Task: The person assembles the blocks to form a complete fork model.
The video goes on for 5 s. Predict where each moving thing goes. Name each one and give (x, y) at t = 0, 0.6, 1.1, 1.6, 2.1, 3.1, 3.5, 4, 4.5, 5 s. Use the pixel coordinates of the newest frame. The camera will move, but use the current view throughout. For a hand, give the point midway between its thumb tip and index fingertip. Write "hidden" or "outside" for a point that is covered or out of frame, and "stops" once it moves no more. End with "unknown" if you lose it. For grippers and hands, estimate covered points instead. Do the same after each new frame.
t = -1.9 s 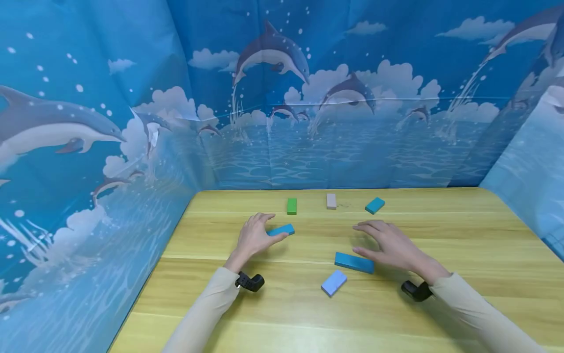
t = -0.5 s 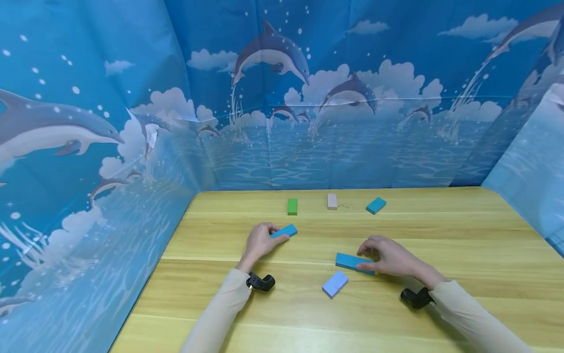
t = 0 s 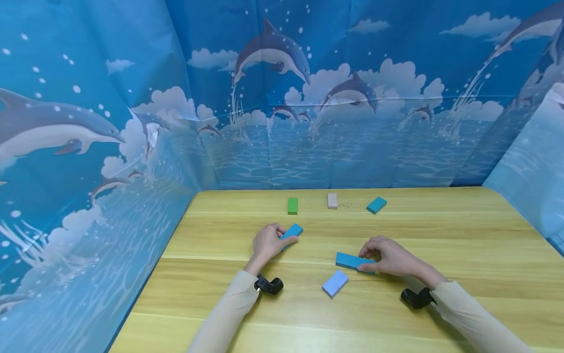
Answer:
long blue block: (290, 234) (298, 237) (306, 238) (317, 241) (323, 243) (329, 243) stops
long blue block: (355, 263) (356, 261) (356, 258) (358, 247) (360, 238) (343, 218) (336, 219) (334, 220) stops
left hand: (300, 236) (307, 239) (316, 240) (328, 244) (332, 241) (336, 243) stops
right hand: (368, 264) (369, 266) (370, 262) (371, 252) (373, 243) (355, 221) (348, 218) stops

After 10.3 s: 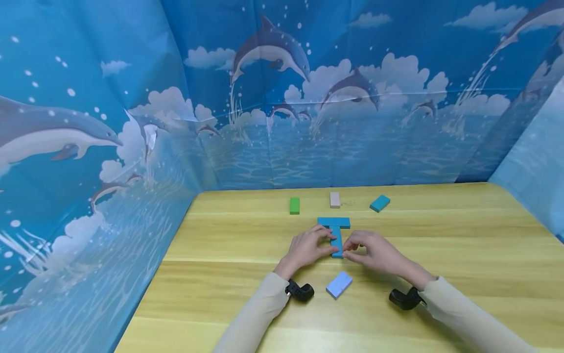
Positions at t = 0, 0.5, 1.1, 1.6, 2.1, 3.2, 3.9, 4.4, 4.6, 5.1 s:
lavender block: (339, 284) (339, 284) (339, 284) (343, 281) (346, 277) (347, 277) (349, 278) (344, 275) (343, 273) (341, 270)
right hand: (352, 255) (349, 277) (353, 280) (358, 281) (364, 285) (358, 282) (360, 283) (355, 283) (354, 281) (352, 278)

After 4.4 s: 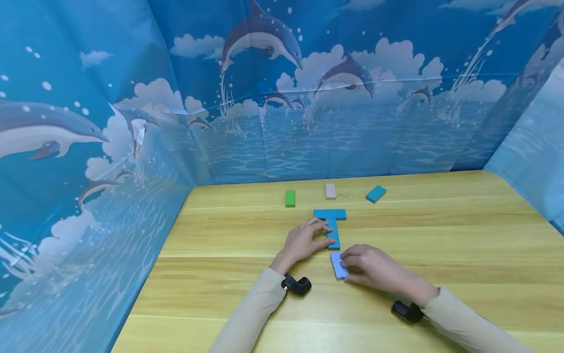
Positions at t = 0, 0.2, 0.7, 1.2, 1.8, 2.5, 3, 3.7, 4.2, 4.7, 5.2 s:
right hand: (351, 273) (349, 272) (347, 269) (346, 268) (347, 269) (353, 263) (356, 259) (355, 248) (370, 206) (385, 189) (383, 192)

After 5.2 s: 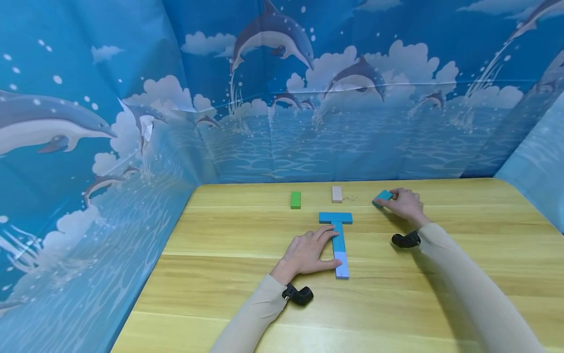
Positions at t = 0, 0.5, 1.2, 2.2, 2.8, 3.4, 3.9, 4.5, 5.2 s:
short teal block: (382, 199) (377, 200) (362, 201) (352, 202) stops
right hand: (391, 197) (386, 199) (373, 194) (363, 194) (364, 196) (359, 198) stops

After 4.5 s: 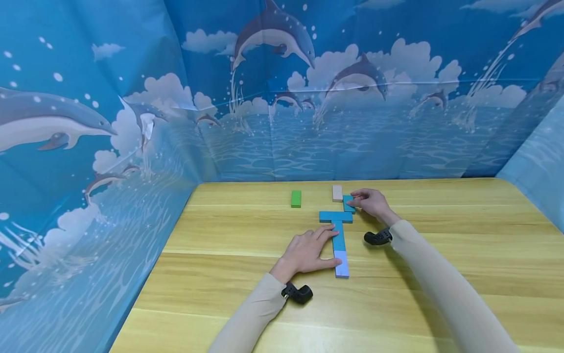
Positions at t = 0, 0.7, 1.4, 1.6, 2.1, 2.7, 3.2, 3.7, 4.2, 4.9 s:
right hand: (358, 198) (358, 199) (358, 199) (357, 198) (354, 191) (344, 191) (341, 194) (341, 194) (342, 196) (343, 198)

